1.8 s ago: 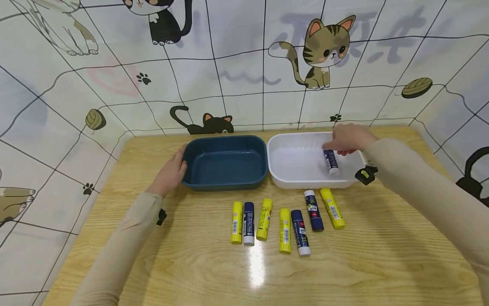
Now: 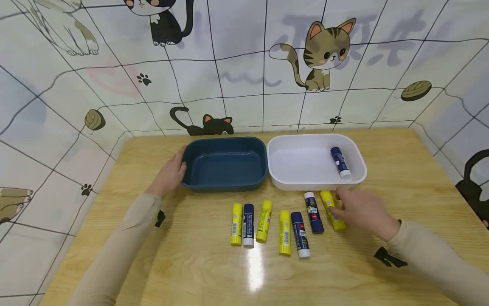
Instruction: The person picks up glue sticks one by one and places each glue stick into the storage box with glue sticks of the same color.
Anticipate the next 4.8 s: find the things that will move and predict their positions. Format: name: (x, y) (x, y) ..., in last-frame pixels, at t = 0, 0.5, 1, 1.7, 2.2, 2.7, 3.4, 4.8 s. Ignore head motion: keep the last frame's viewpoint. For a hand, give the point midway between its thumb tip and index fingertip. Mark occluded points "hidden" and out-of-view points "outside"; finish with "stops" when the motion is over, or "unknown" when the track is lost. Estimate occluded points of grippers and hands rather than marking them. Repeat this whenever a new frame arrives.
yellow glue stick: (332, 210) (330, 210) (329, 210) (324, 211) (310, 203) (289, 189) (253, 172) hidden
right hand: (338, 206) (332, 208) (330, 208) (323, 209) (312, 198) (292, 185) (261, 170) unknown

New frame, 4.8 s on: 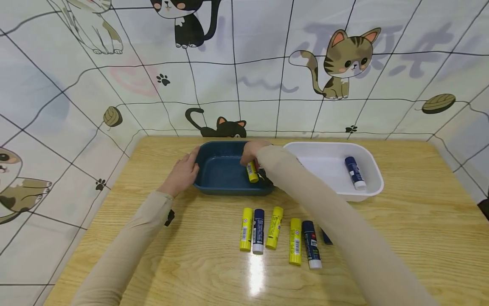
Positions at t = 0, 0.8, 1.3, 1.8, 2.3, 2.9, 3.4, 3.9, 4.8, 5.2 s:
navy glue stick with white base: (326, 236) (326, 236) (326, 236) (326, 236) (326, 236) (326, 236) (326, 236) (334, 224) stops

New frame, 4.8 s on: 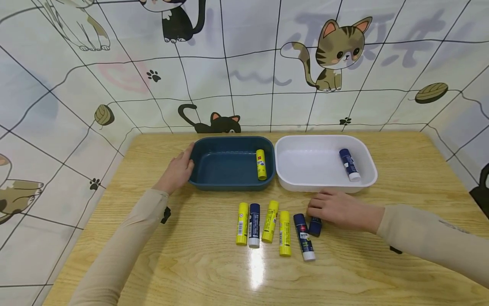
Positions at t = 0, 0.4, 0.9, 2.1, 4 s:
navy glue stick with white base: (316, 219) (318, 219) (321, 210) (325, 159) hidden
right hand: (318, 216) (321, 217) (328, 211) (330, 165) unknown

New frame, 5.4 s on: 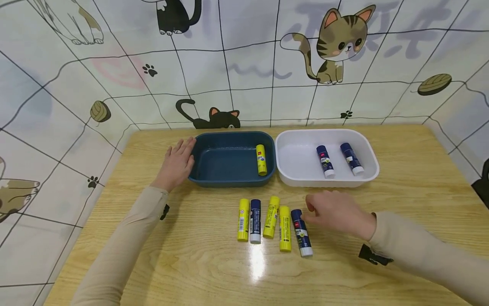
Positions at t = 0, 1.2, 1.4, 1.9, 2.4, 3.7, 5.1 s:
navy glue stick with white base: (302, 233) (302, 231) (303, 231) (307, 228) (314, 220) (338, 162) hidden
right hand: (311, 218) (302, 228) (303, 227) (307, 226) (313, 218) (339, 160) unknown

